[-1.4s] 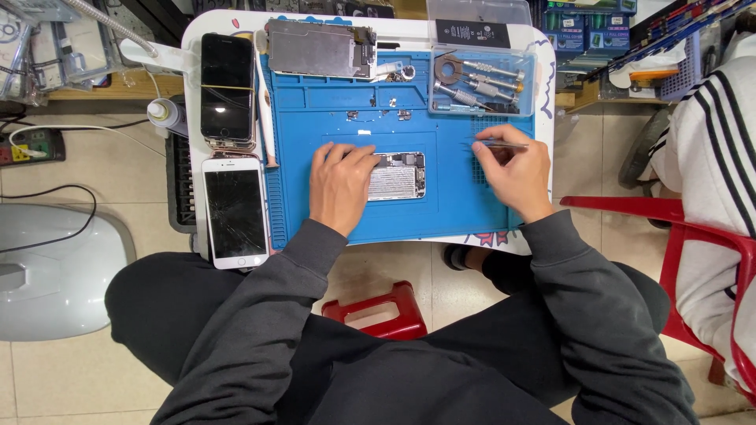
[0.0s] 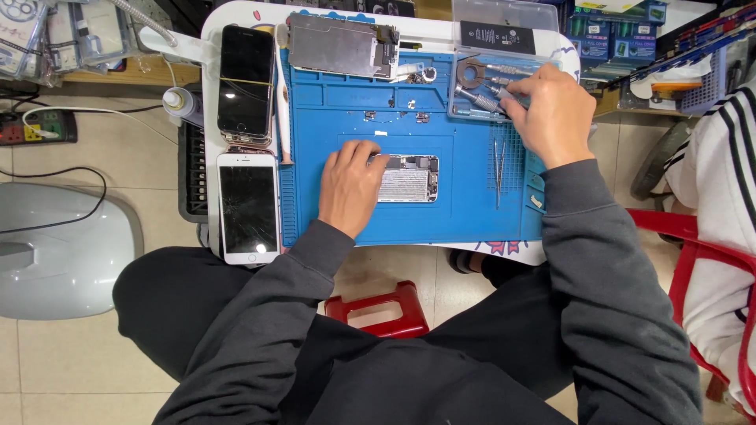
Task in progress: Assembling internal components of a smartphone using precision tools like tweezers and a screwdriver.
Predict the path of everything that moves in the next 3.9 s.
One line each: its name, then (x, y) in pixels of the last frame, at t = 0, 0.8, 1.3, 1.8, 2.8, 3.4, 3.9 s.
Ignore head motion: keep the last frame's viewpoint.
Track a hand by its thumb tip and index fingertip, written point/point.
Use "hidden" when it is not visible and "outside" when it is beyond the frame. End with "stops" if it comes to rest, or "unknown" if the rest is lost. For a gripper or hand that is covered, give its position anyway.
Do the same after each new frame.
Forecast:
silver precision screwdriver: (503, 93) (467, 119) (432, 134) (423, 142) (421, 149) (410, 150) (407, 155)
right hand: (505, 98)/(511, 88) (443, 122)/(449, 110) (415, 140)/(419, 139) (407, 150)/(411, 145) (404, 153)/(414, 147) (409, 149)/(408, 145) (417, 143)/(414, 139)

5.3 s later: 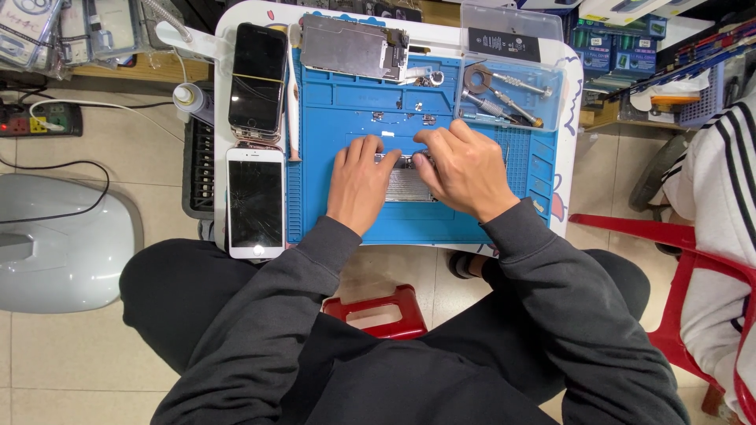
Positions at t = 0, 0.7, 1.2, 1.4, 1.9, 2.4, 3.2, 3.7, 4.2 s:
silver precision screwdriver: (422, 153) (428, 153) (429, 149) (433, 147) (525, 99) (521, 84) (506, 97) (514, 102) (514, 102)
right hand: (426, 151)/(422, 142) (420, 157)/(421, 141) (425, 156)/(422, 133) (427, 153)/(426, 127) (512, 86)/(509, 88) (532, 88)/(529, 77) (516, 108)/(515, 94) (525, 124)/(530, 123) (504, 173)/(514, 182)

